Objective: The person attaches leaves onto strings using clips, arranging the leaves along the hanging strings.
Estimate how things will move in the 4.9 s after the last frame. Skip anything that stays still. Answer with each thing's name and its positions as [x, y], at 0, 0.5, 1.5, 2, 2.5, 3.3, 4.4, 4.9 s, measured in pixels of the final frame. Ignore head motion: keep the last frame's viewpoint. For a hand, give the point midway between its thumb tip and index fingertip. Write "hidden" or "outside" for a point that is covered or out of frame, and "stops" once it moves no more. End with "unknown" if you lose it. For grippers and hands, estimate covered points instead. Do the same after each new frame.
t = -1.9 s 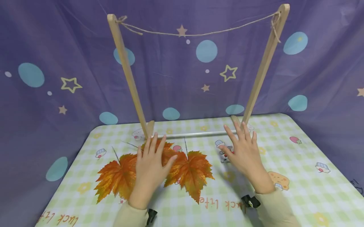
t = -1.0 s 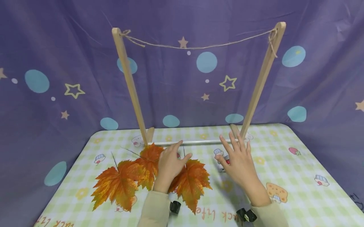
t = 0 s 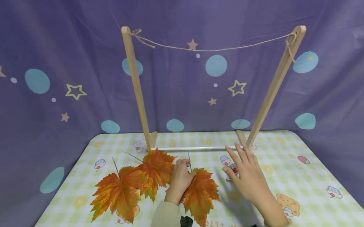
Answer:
orange maple leaf: [200, 190] [200, 194] [200, 200] [200, 193] [205, 181] [191, 162] [172, 113] [168, 109]
gray clothespin: [230, 179] [230, 179] [230, 179] [230, 179] [234, 179] [234, 180] [234, 179] [235, 172]
left hand: [188, 166] [188, 167] [188, 173] [188, 163] [187, 149] [174, 126] [157, 84] [156, 79]
right hand: [219, 156] [226, 153] [232, 167] [231, 175] [231, 177] [231, 179] [231, 180] [232, 172]

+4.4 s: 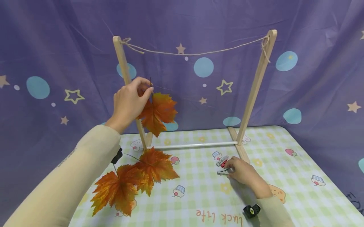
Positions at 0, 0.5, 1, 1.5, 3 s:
orange maple leaf: [156, 111] [154, 108] [158, 105] stops
gray clothespin: [224, 172] [224, 165] [218, 150] [203, 129] [158, 54]
left hand: [147, 86] [147, 82] [148, 79] [146, 77] [146, 72]
right hand: [222, 173] [222, 166] [215, 150] [199, 128] [156, 45]

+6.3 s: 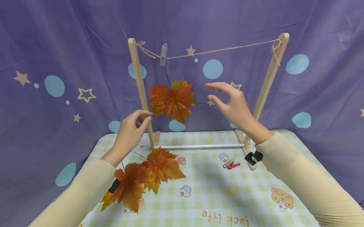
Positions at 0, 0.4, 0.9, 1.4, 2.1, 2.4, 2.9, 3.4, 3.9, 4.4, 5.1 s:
left hand: [147, 116] [140, 133] [133, 144] [132, 152] [135, 154] [135, 153] [135, 151] [136, 149] [136, 145] [135, 141] [142, 137]
right hand: [203, 91] [218, 114] [226, 131] [228, 143] [229, 151] [228, 153] [225, 157] stops

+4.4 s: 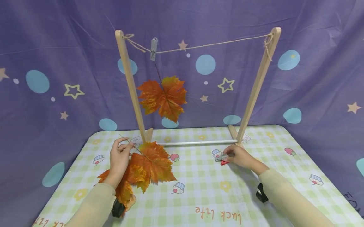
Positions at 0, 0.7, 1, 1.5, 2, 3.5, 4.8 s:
orange maple leaf: [152, 163] [154, 159] [160, 157] [176, 152] [186, 144] [185, 107] [190, 102]
gray clothespin: [222, 158] [222, 158] [221, 158] [221, 158] [221, 159] [220, 153] [218, 108]
left hand: [126, 139] [132, 135] [139, 129] [158, 120] [175, 110] [181, 72] [186, 69]
right hand: [220, 156] [219, 155] [218, 155] [219, 155] [218, 155] [216, 148] [214, 103]

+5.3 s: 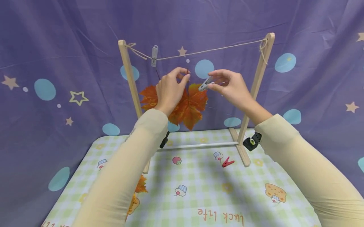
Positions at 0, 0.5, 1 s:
gray clothespin: [205, 84] [202, 59] [193, 46]
right hand: [204, 80] [201, 54] [192, 38]

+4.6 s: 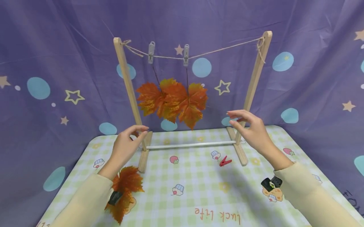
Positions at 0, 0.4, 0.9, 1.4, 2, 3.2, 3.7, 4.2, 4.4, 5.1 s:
orange maple leaf: [126, 189] [126, 189] [126, 189] [126, 189] [119, 188] [119, 188] [131, 181] [148, 173] [155, 171] [179, 155]
left hand: [144, 130] [130, 143] [119, 155] [115, 162] [114, 165] [115, 161] [125, 150] [141, 143] [149, 140] [174, 126]
right hand: [225, 117] [224, 133] [224, 149] [224, 157] stops

